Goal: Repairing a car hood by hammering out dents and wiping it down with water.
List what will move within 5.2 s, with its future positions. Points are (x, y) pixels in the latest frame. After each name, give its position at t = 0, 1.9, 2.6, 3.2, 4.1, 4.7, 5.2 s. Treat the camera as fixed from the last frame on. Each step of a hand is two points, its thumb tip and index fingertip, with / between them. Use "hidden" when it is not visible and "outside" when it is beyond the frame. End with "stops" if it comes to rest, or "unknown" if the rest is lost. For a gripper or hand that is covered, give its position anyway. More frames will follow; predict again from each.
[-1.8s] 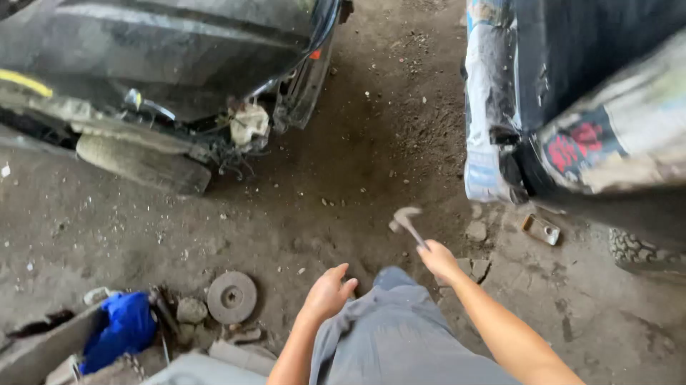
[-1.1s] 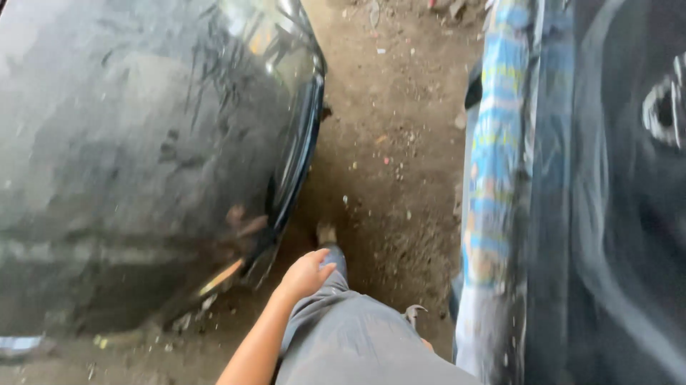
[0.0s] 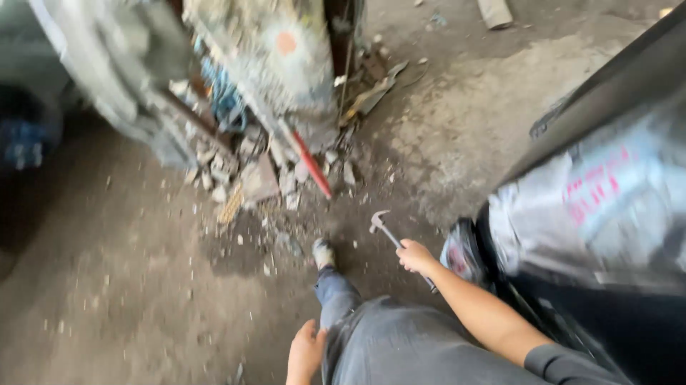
claw hammer: (398, 245) hidden outside outside outside outside outside
left hand: (324, 328)/(311, 317) outside outside outside outside stops

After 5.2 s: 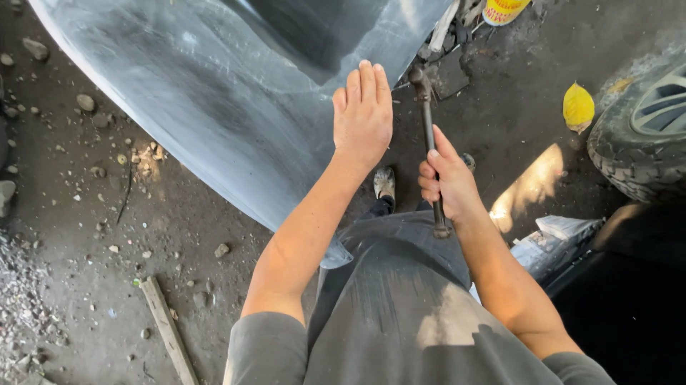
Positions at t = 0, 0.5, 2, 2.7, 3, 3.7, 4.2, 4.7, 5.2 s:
claw hammer: (430, 137) (434, 133) (432, 146) (433, 140) (427, 134) (435, 140) (467, 153) (477, 164) (450, 162)
left hand: (379, 101)/(373, 67) (378, 97)/(373, 66) (380, 100)/(375, 68) (386, 107)/(348, 51) (379, 102)/(353, 50) (374, 98)/(359, 54) (401, 152)/(383, 90) (418, 115)/(413, 52) (422, 117)/(420, 52)
right hand: (431, 156)/(433, 128) (437, 151)/(437, 128) (436, 153)/(435, 132) (435, 153)/(435, 130) (434, 153)/(427, 127) (440, 150)/(436, 129) (462, 176)/(458, 156) (478, 183)/(477, 157) (456, 175)/(447, 151)

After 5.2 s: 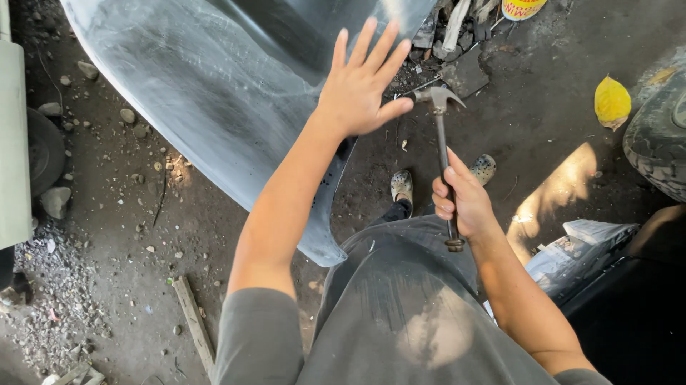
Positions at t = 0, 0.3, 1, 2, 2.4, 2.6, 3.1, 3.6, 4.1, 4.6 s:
claw hammer: (444, 155) (438, 139) (422, 129) (436, 122) (434, 131) (427, 121) (438, 131) (424, 134) (461, 172) (471, 187)
left hand: (409, 109)/(402, 44) (376, 120)/(339, 30) (375, 110)/(338, 54) (374, 109)/(338, 54) (374, 107)/(337, 54) (375, 108)/(338, 53) (375, 108)/(338, 55) (375, 107)/(338, 54) (401, 110)/(389, 42) (404, 100)/(398, 28)
right hand: (449, 168)/(442, 144) (443, 150)/(434, 131) (433, 141)/(420, 127) (439, 131)/(434, 132) (438, 135)/(430, 133) (434, 135)/(425, 125) (440, 135)/(433, 130) (433, 138)/(423, 134) (464, 179)/(457, 165) (474, 190)/(468, 182)

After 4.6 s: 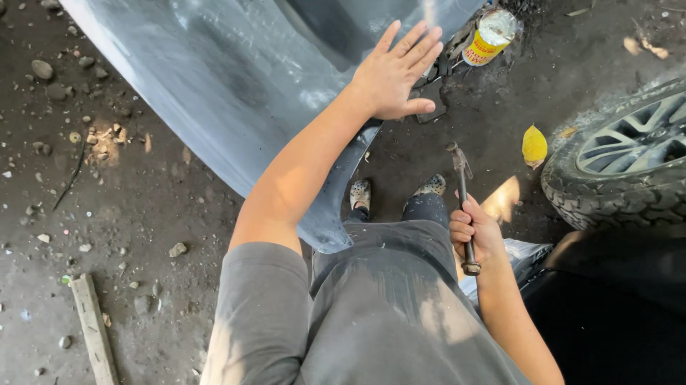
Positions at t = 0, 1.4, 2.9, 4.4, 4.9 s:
claw hammer: (463, 198) (388, 293) (87, 149) outside outside
left hand: (433, 108)/(437, 43) (307, 316)/(307, 292) (63, 151)/(66, 145) outside outside
right hand: (466, 201)/(461, 193) (392, 296)/(383, 296) (91, 179)/(91, 169) outside outside

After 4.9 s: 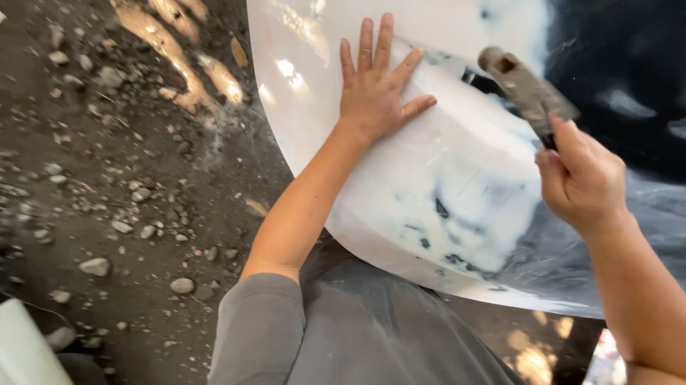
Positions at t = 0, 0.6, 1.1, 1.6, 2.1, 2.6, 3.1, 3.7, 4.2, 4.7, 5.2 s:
claw hammer: (534, 105) (461, 75) (472, 72) (460, 74) (468, 71) (468, 68) (461, 73) (457, 74) (459, 70) (504, 49) (498, 55)
left hand: (437, 104)/(420, 53) (425, 106)/(402, 43) (424, 105)/(400, 45) (425, 105)/(402, 45) (425, 104)/(401, 43) (424, 105)/(399, 42) (423, 107)/(398, 44) (424, 106)/(399, 44) (423, 106)/(398, 44) (466, 116)/(426, 58) (455, 107)/(415, 57)
right hand: (547, 146)/(555, 111) (491, 100)/(474, 80) (497, 97)/(482, 78) (494, 98)/(479, 78) (495, 98)/(477, 73) (491, 97)/(475, 73) (491, 103)/(473, 78) (491, 101)/(476, 76) (490, 102)/(474, 79) (517, 88)/(517, 55) (519, 94)/(515, 63)

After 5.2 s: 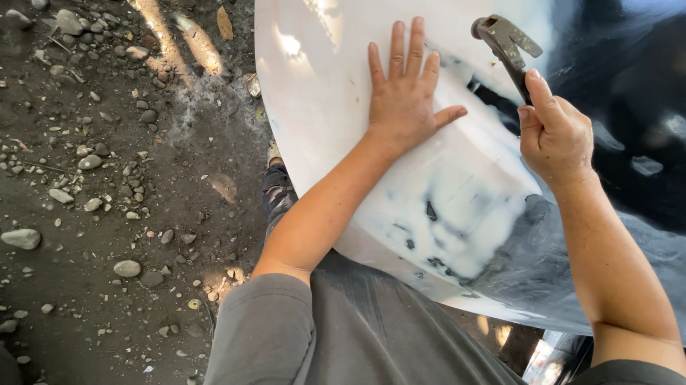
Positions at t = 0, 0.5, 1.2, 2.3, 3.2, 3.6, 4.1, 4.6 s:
claw hammer: (516, 66) (495, 82) (492, 84) (474, 86) (519, 73) (518, 73) (500, 70) (492, 69)
left hand: (465, 111)/(432, 55) (458, 116)/(433, 63) (451, 118)/(412, 43) (449, 119)/(411, 45) (482, 127)/(442, 61) (467, 112)/(435, 52) (465, 109)/(428, 49) (469, 114)/(431, 54)
right hand: (527, 107)/(532, 76) (512, 114)/(510, 86) (508, 117)/(503, 95) (505, 117)/(500, 95) (528, 114)/(532, 84) (531, 115)/(535, 85) (517, 109)/(519, 79) (510, 108)/(509, 77)

